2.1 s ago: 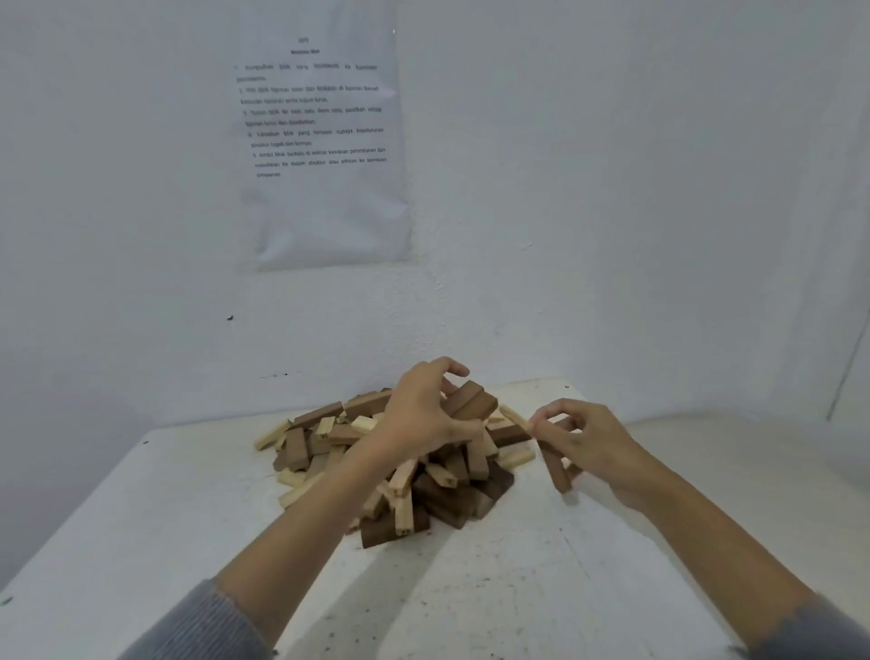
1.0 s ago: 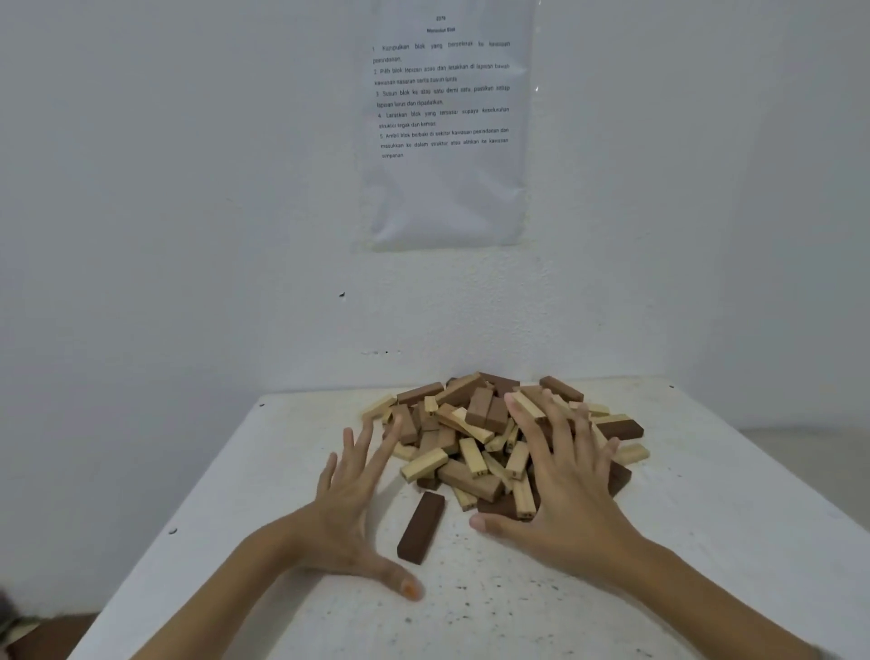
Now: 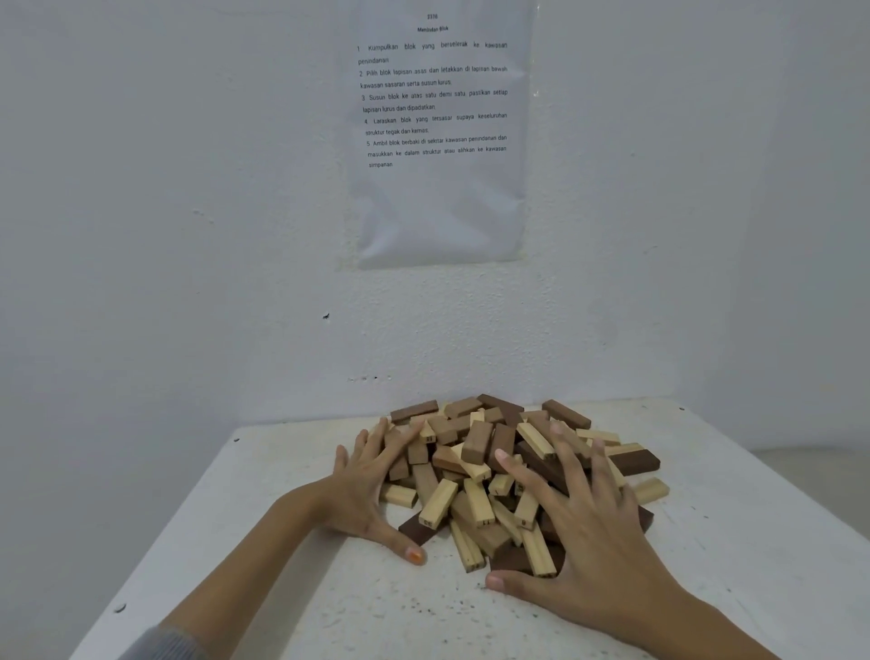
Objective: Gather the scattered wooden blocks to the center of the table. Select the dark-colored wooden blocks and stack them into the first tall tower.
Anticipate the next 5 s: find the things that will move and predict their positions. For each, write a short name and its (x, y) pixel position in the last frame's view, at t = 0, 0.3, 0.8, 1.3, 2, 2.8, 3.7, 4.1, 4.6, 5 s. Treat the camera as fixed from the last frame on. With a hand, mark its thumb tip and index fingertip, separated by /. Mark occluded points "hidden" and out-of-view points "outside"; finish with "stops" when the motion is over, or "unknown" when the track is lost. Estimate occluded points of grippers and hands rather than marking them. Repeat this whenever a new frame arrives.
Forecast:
pile of wooden blocks: (500, 474) (504, 474) (536, 468) (560, 459) (575, 453) (589, 458) stops
dark brown wooden block: hidden hidden hidden hidden hidden (712, 532) (708, 544) (721, 554) (657, 458) (605, 475)
dark brown wooden block: hidden hidden hidden hidden hidden hidden hidden hidden (696, 454) (679, 443)
dark brown wooden block: hidden hidden hidden hidden hidden (707, 482) (730, 487) (786, 503) (764, 471) (745, 444)
left hand: (424, 563)/(423, 419) (453, 556)/(450, 417) (512, 550)/(480, 413) (578, 540)/(504, 410) (623, 530)/(512, 409) (650, 491)/(648, 450) (741, 562)/(719, 531) (757, 560)/(746, 528) (631, 406)/(667, 416) (604, 440)/(625, 422)
right hand: (482, 592)/(503, 453) (493, 576)/(514, 449) (553, 560)/(558, 440) (610, 543)/(595, 428) (662, 542)/(616, 419) (758, 458)/(742, 451) (746, 484)/(744, 451) (772, 464)/(741, 444) (653, 452)/(663, 432) (685, 418)/(692, 423)

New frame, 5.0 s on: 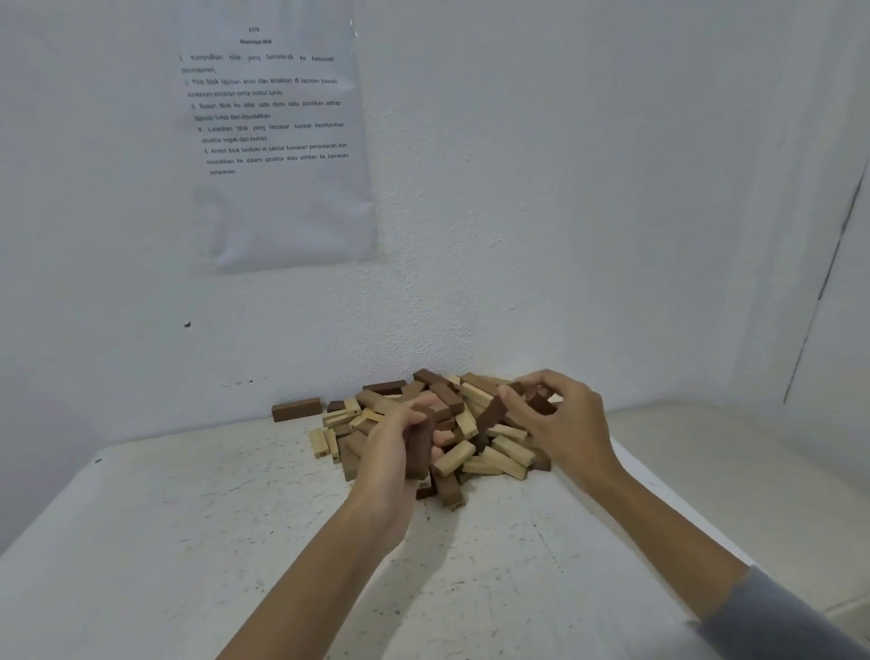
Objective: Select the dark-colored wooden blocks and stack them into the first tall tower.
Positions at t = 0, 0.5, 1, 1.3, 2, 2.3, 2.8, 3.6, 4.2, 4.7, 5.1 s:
dark brown wooden block: (419, 444) (336, 589) outside outside outside outside outside outside (17, 652) stops
dark brown wooden block: (495, 410) (382, 586) outside outside outside outside outside outside (57, 642) stops
dark brown wooden block: (540, 404) (477, 480) (390, 586) (403, 631) outside outside (352, 653) (204, 642) (93, 622) stops
left hand: (424, 414)/(444, 396) (330, 541)/(349, 520) (301, 615)/(314, 597) outside/(309, 588) outside outside outside outside outside outside outside
right hand: (499, 388)/(508, 392) (359, 522)/(382, 540) (317, 588)/(350, 583) (372, 608)/(355, 581) outside outside outside outside outside outside outside

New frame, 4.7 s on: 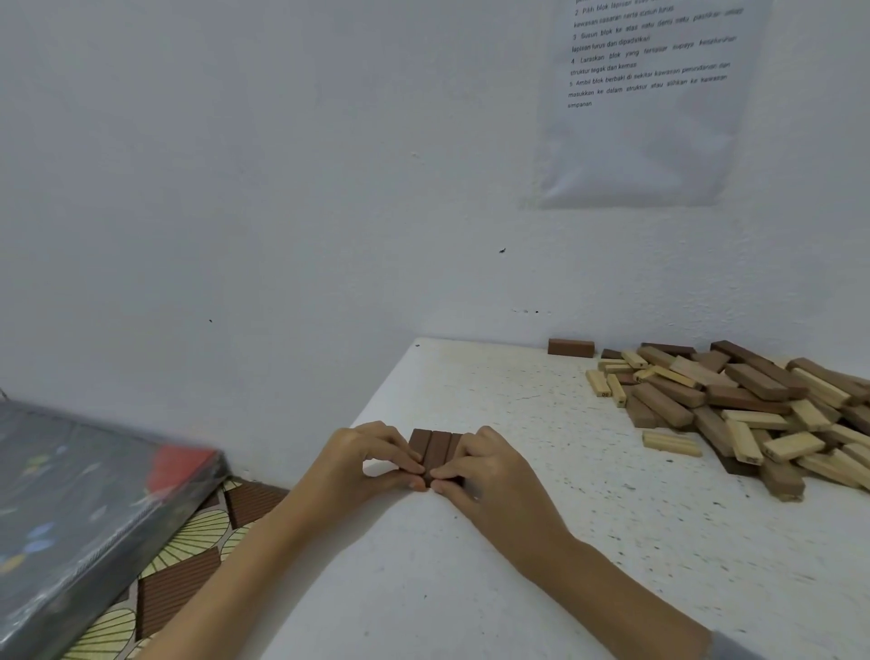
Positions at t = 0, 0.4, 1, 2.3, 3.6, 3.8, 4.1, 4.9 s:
light brown wooden block: hidden hidden hidden hidden (737, 387) (727, 394) (715, 421) (661, 550)
medium brown wooden block: hidden hidden hidden hidden hidden hidden (776, 409) (704, 549)
medium brown wooden block: hidden hidden hidden hidden hidden hidden (854, 414) (738, 548)
left hand: (429, 486)/(428, 473) (426, 483)/(429, 472) (428, 483)/(430, 469) (717, 457)/(728, 431) (734, 349)/(745, 338) (725, 353)/(734, 341) (712, 384)/(735, 370) (645, 500)/(674, 482)
right hand: (431, 482)/(427, 474) (432, 482)/(429, 474) (434, 480)/(430, 474) (751, 482)/(801, 474) (753, 402)/(770, 364) (763, 382)/(770, 371) (777, 386)/(782, 389) (734, 505)/(702, 476)

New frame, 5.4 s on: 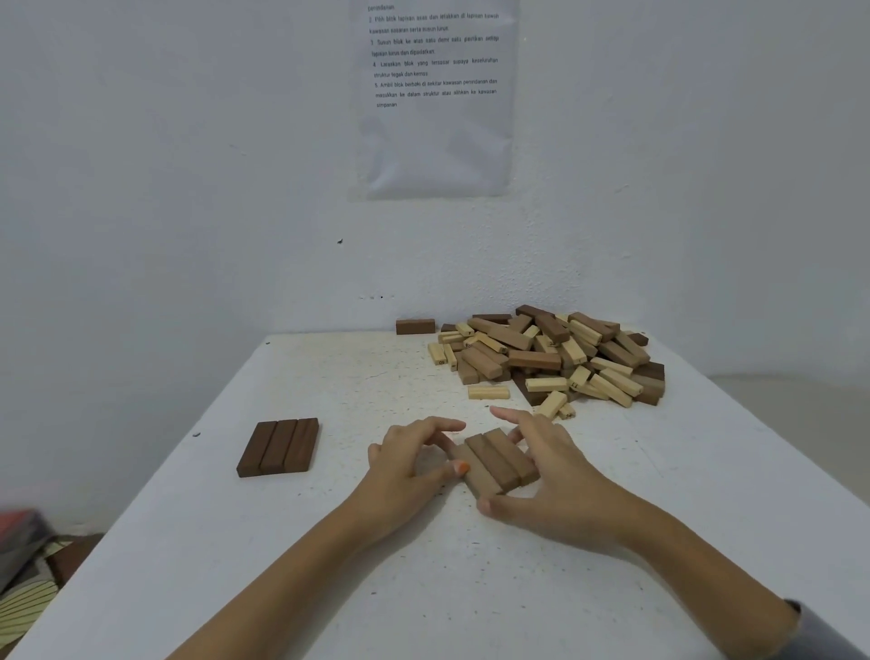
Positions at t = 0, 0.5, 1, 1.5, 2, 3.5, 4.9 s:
light brown wooden block: (474, 472) (479, 470) (485, 465) (486, 465) (485, 467) (486, 466) (279, 423)
medium brown wooden block: (492, 461) (482, 451) (484, 445) (484, 445) (484, 446) (485, 446) (282, 404)
medium brown wooden block: (513, 456) (490, 436) (483, 430) (483, 430) (483, 430) (484, 430) (285, 388)
left hand: (466, 453)/(469, 419) (475, 479)/(451, 415) (482, 480)/(447, 414) (481, 481)/(447, 413) (486, 483)/(473, 413) (473, 476)/(470, 447) (255, 439)/(223, 394)
right hand: (475, 500)/(482, 407) (497, 475)/(522, 404) (499, 478)/(512, 405) (500, 480)/(510, 408) (498, 466)/(486, 425) (493, 478)/(490, 453) (299, 437)/(321, 364)

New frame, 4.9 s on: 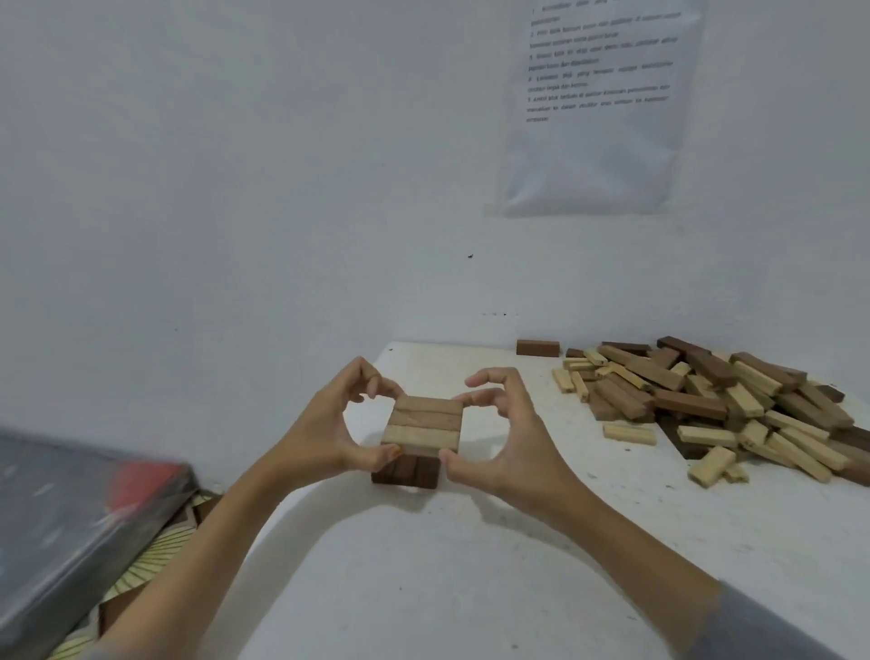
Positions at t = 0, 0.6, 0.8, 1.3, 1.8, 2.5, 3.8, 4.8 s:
light brown wooden block: (420, 440) (402, 459) stops
medium brown wooden block: (424, 420) (406, 441) stops
medium brown wooden block: (428, 404) (411, 426) stops
tan wooden block: hidden hidden hidden hidden hidden hidden (629, 397) (600, 378)
reddish brown wooden block: (689, 404) (689, 404) (689, 404) (689, 404) (689, 404) (689, 404) (682, 404) (661, 406)
left hand: (397, 451)/(370, 402) (377, 469)/(354, 430) (381, 470)/(355, 431) (383, 472)/(364, 437) (385, 453)/(392, 417) (372, 452)/(388, 409) (613, 405)/(632, 378) (579, 335)/(590, 350)
right hand: (441, 458)/(464, 385) (416, 474)/(437, 418) (416, 475)/(438, 419) (416, 474)/(435, 419) (428, 465)/(462, 405) (430, 474)/(450, 414) (702, 402)/(684, 389) (632, 396)/(649, 379)

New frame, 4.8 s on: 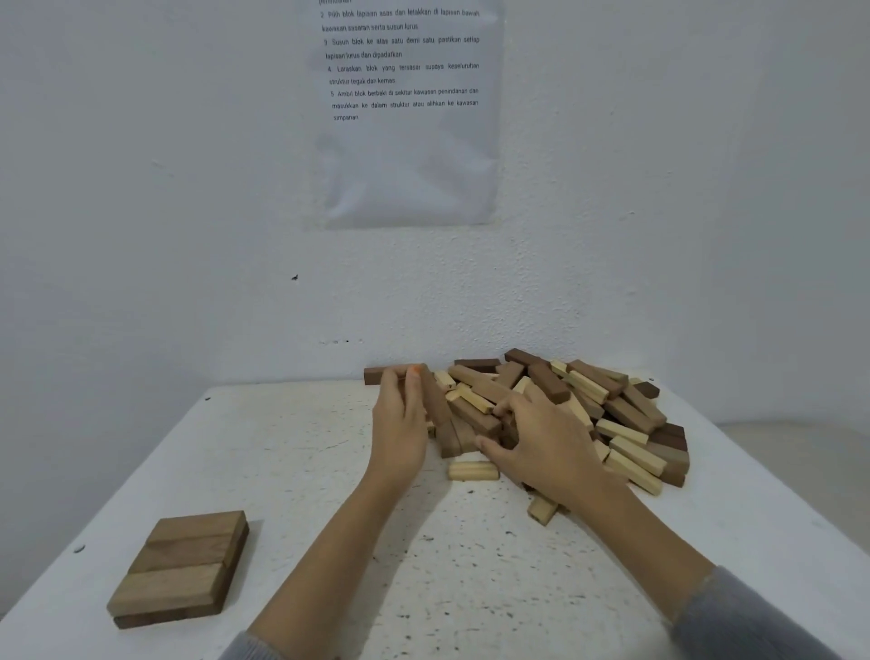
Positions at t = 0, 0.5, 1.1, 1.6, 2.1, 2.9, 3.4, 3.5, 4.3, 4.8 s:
tan wooden block: (439, 412) (430, 390) (442, 549) (426, 604) (435, 617) (444, 621) (442, 624) (441, 623) (442, 626) (389, 599)
tan wooden block: hidden hidden (481, 569) (473, 610) (473, 610) (478, 617) (475, 618) (475, 619) (474, 621) (431, 592)
reddish brown wooden block: (508, 429) (518, 462) (536, 529) (531, 597) (519, 639) (512, 649) (509, 652) (509, 654) (507, 656) (460, 647)
left hand: (412, 366)/(428, 380) (417, 349)/(437, 364) (444, 502)/(457, 490) (419, 551)/(435, 526) outside/(451, 526) outside/(457, 519) outside/(455, 515) outside/(453, 514) outside/(452, 515) outside/(409, 460)
right hand: (475, 426)/(493, 403) (473, 404)/(484, 409) (461, 502)/(475, 523) (520, 529)/(477, 521) outside/(481, 535) outside/(477, 513) outside/(476, 518) outside/(474, 510) outside/(481, 536) outside/(449, 521)

